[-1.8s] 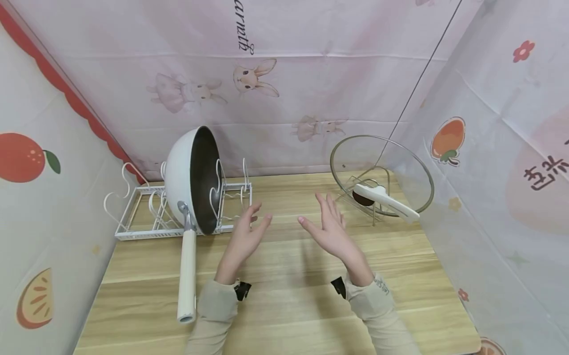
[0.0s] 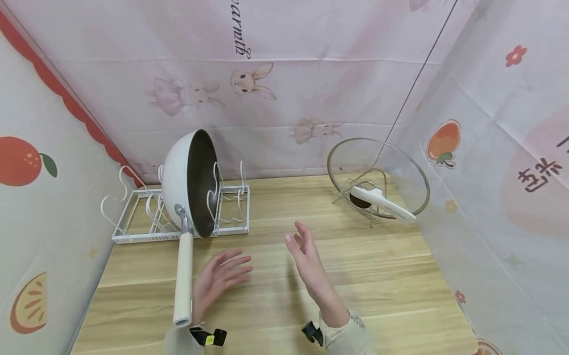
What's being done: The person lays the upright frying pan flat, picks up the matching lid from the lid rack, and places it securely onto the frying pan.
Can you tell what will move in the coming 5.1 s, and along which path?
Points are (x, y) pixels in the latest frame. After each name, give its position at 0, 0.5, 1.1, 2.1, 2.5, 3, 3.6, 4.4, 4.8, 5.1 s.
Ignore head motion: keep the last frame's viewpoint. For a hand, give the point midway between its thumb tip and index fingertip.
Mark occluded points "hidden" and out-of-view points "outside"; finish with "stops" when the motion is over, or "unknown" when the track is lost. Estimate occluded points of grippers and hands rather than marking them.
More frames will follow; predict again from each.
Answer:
left hand: (229, 251) (204, 252) (190, 248) (191, 234) stops
right hand: (287, 228) (260, 245) (232, 255) (182, 284) (167, 288) (160, 293) (162, 290) (164, 286) (164, 287) (165, 291)

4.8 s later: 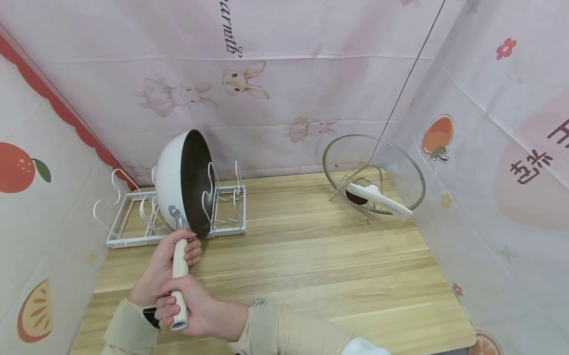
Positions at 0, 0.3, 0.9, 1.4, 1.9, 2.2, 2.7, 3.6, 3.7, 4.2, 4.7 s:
white frying pan with dark interior: (185, 186) (185, 186) (180, 176) (174, 169) (173, 163) (169, 157) (164, 146) (168, 131) (173, 127) (183, 124) (191, 123)
left hand: (188, 237) (188, 239) (182, 237) (180, 235) (179, 234) (178, 231) (176, 227) (182, 220) (187, 218) (196, 218) (203, 215)
right hand: (160, 291) (161, 295) (160, 299) (157, 306) (157, 309) (156, 310) (154, 316) (159, 316) (165, 314) (172, 310) (178, 306)

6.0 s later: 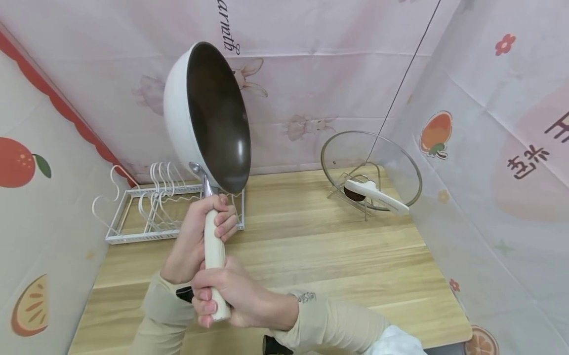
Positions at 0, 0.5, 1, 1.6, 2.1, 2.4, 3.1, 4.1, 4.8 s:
white frying pan with dark interior: (209, 123) (216, 126) (218, 128) (220, 127) (224, 129) (226, 131) (226, 133) (226, 138) (226, 142)
left hand: (220, 208) (227, 205) (241, 200) (244, 200) (239, 197) (239, 198) (244, 204) stops
right hand: (194, 290) (205, 282) (218, 278) (224, 277) (222, 278) (221, 281) (219, 281) (216, 280) (215, 277)

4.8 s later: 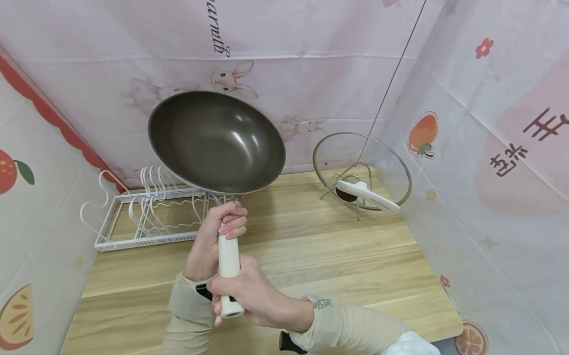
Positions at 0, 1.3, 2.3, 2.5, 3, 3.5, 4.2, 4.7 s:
left hand: (233, 208) (228, 208) (225, 212) (224, 212) stops
right hand: (208, 283) (203, 287) (226, 294) (232, 282) (247, 222) (270, 141) (279, 124) (284, 133)

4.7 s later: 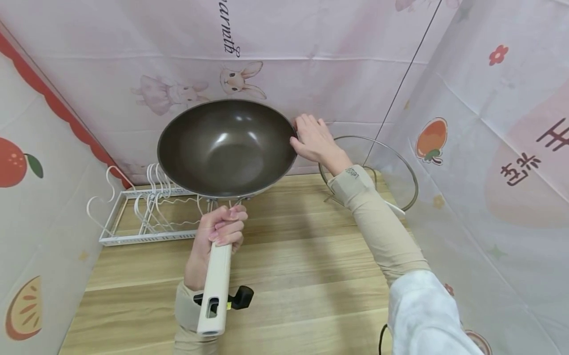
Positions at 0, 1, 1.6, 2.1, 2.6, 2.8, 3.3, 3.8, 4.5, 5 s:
white frying pan with dark interior: (228, 153) (236, 155) (248, 157) (255, 159) (263, 160) (266, 161) (272, 164) (277, 168) (281, 183) (283, 192)
left hand: (228, 214) (234, 216) (239, 216) (243, 217) (240, 221) (239, 221) (236, 225) (234, 228) (237, 238) (241, 246)
right hand: (291, 134) (298, 141) (310, 149) (316, 155) (324, 161) (327, 165) (333, 173) (335, 182) (335, 198) (336, 208)

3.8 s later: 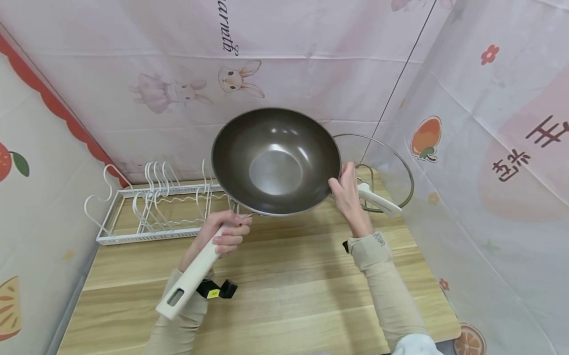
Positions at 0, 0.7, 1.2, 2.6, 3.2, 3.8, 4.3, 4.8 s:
white frying pan with dark interior: (276, 165) (279, 180) (281, 188) (286, 208) (286, 211) (285, 212) stops
left hand: (233, 223) (236, 233) (239, 241) (248, 252) stops
right hand: (332, 179) (332, 195) (333, 204) (330, 218) (327, 222) (325, 222) (324, 225) (324, 227)

